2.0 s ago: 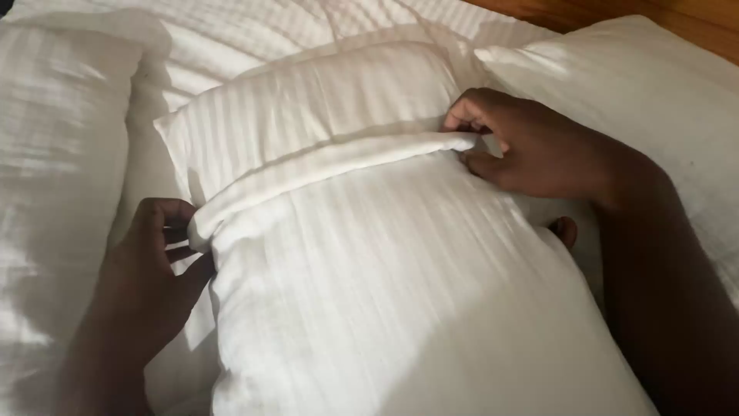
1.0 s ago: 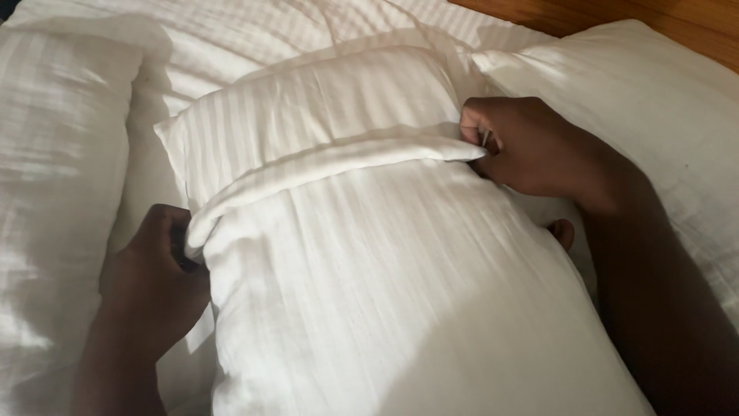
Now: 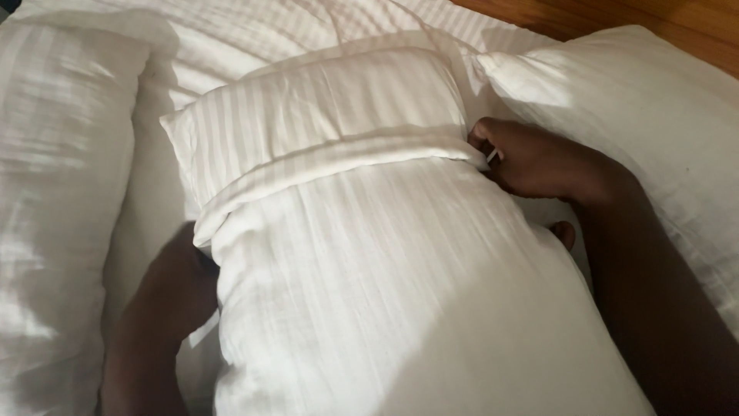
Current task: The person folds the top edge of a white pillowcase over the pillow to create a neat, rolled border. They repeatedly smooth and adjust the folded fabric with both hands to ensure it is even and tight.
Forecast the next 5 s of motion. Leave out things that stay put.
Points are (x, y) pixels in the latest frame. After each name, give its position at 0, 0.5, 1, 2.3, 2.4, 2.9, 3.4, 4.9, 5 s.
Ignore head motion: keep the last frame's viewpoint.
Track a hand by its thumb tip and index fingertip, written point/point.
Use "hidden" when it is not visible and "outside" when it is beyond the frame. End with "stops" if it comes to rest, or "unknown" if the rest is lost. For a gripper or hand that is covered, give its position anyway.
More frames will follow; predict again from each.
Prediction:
left hand: (232, 249)/(223, 236) (214, 277)/(213, 273) (240, 203)/(230, 188) (304, 209)/(301, 190) (306, 219)/(305, 196) (262, 236)/(259, 213) (227, 246)/(216, 215) (223, 265)/(210, 243) (225, 277)/(211, 253)
right hand: (475, 175)/(474, 153) (489, 178)/(485, 161) (418, 155)/(413, 135) (378, 190)/(361, 177) (378, 194)/(361, 185) (402, 188)/(392, 176) (425, 180)/(414, 159) (458, 178)/(458, 173) (458, 186)/(461, 179)

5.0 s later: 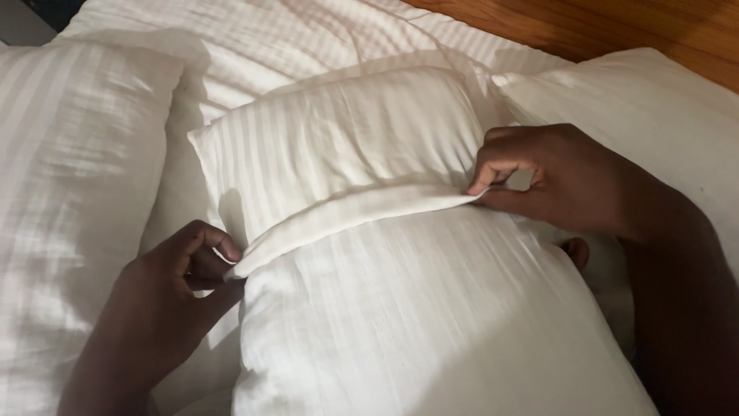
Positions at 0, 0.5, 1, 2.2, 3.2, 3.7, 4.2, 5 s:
left hand: (242, 288)/(229, 264) (243, 281)/(227, 248) (251, 284)/(227, 250) (226, 278)/(235, 267) (306, 243)/(290, 229) (321, 247)/(307, 224) (325, 261)/(327, 231) (287, 265)/(277, 234)
right hand: (468, 204)/(471, 196) (485, 202)/(476, 180) (481, 201)/(483, 187) (505, 199)/(490, 182) (419, 218)/(415, 192) (412, 222)/(400, 195) (407, 232)/(389, 219) (438, 212)/(420, 187)

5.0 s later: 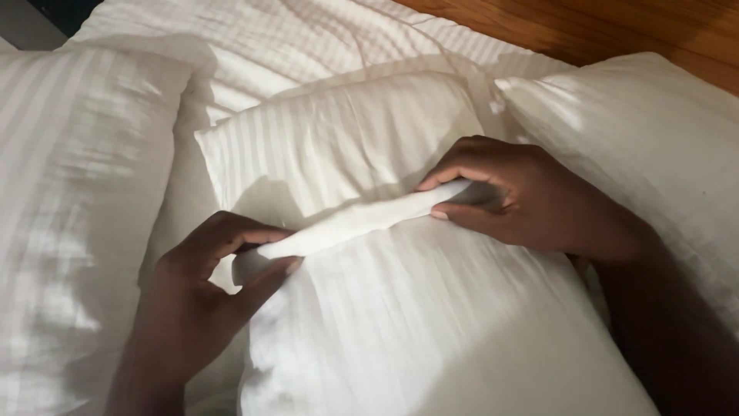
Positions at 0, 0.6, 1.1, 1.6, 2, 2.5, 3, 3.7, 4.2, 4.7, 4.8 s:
left hand: (290, 269)/(280, 238) (270, 283)/(260, 253) (267, 298)/(264, 278) (258, 300)/(256, 281) (258, 306)/(252, 280) (255, 303)/(238, 292) (250, 302)/(239, 276) (248, 294)/(235, 276) (282, 272)/(266, 248) (293, 255)/(283, 242) (294, 262)/(289, 259)
right hand: (440, 217)/(422, 192) (453, 218)/(437, 183) (458, 232)/(454, 217) (466, 222)/(468, 208) (480, 221)/(471, 200) (493, 227)/(497, 213) (494, 212)/(483, 184) (491, 215)/(479, 192) (458, 215)/(441, 191) (434, 214)/(425, 198) (431, 214)/(420, 198)

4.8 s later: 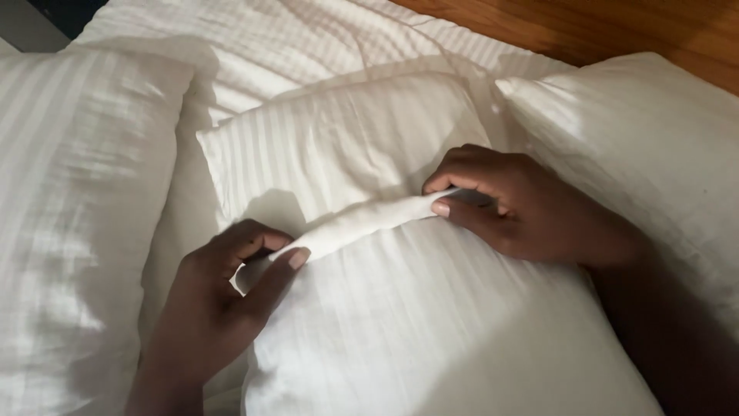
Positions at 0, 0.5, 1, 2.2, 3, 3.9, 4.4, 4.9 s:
left hand: (300, 259)/(296, 256) (325, 264)/(314, 239) (341, 262)/(331, 232) (291, 289)/(277, 264) (267, 303)/(258, 281) (258, 299)/(251, 277) (255, 299)/(248, 283) (252, 303)/(241, 276)
right hand: (436, 213)/(425, 197) (425, 230)/(405, 201) (412, 238)/(398, 212) (455, 227)/(439, 202) (478, 220)/(481, 210) (491, 218)/(484, 195) (504, 209)/(505, 201) (499, 206)/(502, 181)

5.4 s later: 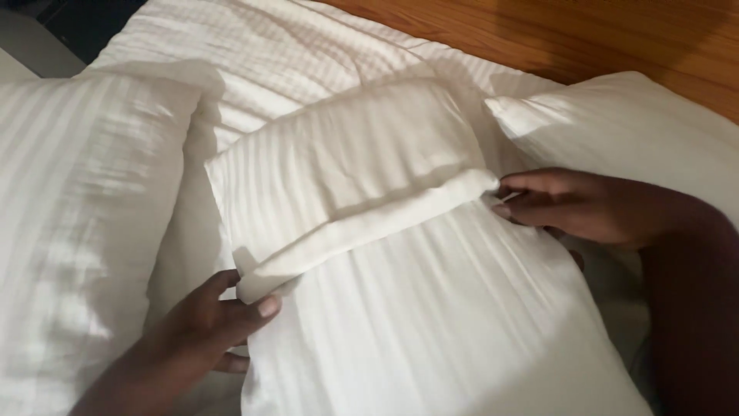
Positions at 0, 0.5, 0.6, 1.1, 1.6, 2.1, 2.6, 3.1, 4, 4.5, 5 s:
white pillow in striped pillowcase: (404, 263) (380, 236) (387, 239) (331, 246) (332, 262) (391, 258) (395, 251) (387, 250) (388, 255) (382, 254) (379, 254)
left hand: (273, 302)/(264, 292) (225, 318)/(250, 319) (227, 327)/(249, 324) (224, 296)/(247, 284) (202, 250)/(228, 230) (238, 278)/(253, 279) (235, 201)/(244, 207) (248, 215)/(250, 229) (290, 215)/(272, 187) (287, 197)/(274, 185) (290, 214)/(282, 192)
right hand: (504, 210)/(504, 198) (589, 316)/(529, 230) (588, 377)/(531, 293) (446, 280)/(431, 287) (459, 176)/(456, 166) (500, 165)/(486, 150) (488, 166)/(473, 152) (473, 180)/(459, 173) (420, 194)/(416, 157) (416, 182)/(414, 159) (418, 183)/(404, 166)

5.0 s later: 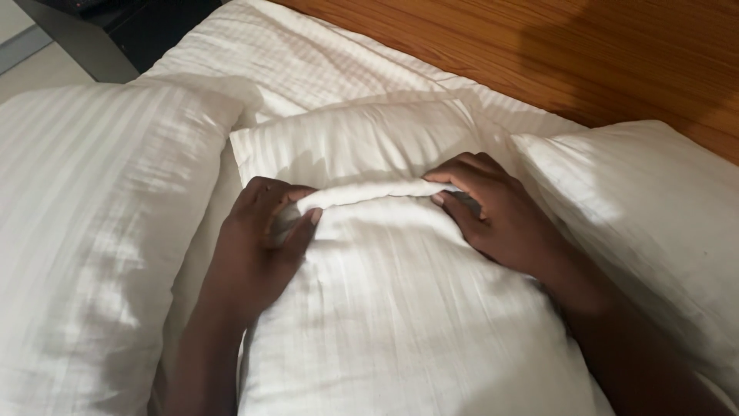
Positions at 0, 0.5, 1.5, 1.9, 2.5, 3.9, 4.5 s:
white pillow in striped pillowcase: (395, 263) (396, 258) (401, 262) (399, 260) (400, 261) (412, 261) (409, 261)
left hand: (316, 217)/(310, 197) (302, 217)/(296, 194) (275, 262)/(267, 253) (273, 261)/(264, 256) (274, 275)/(263, 257) (330, 219)/(322, 195) (348, 218)/(345, 197)
right hand: (436, 200)/(424, 183) (432, 199)/(414, 175) (472, 220)/(464, 199) (490, 213)/(484, 187) (493, 217)/(497, 201) (437, 205)/(427, 185) (413, 212)/(400, 189)

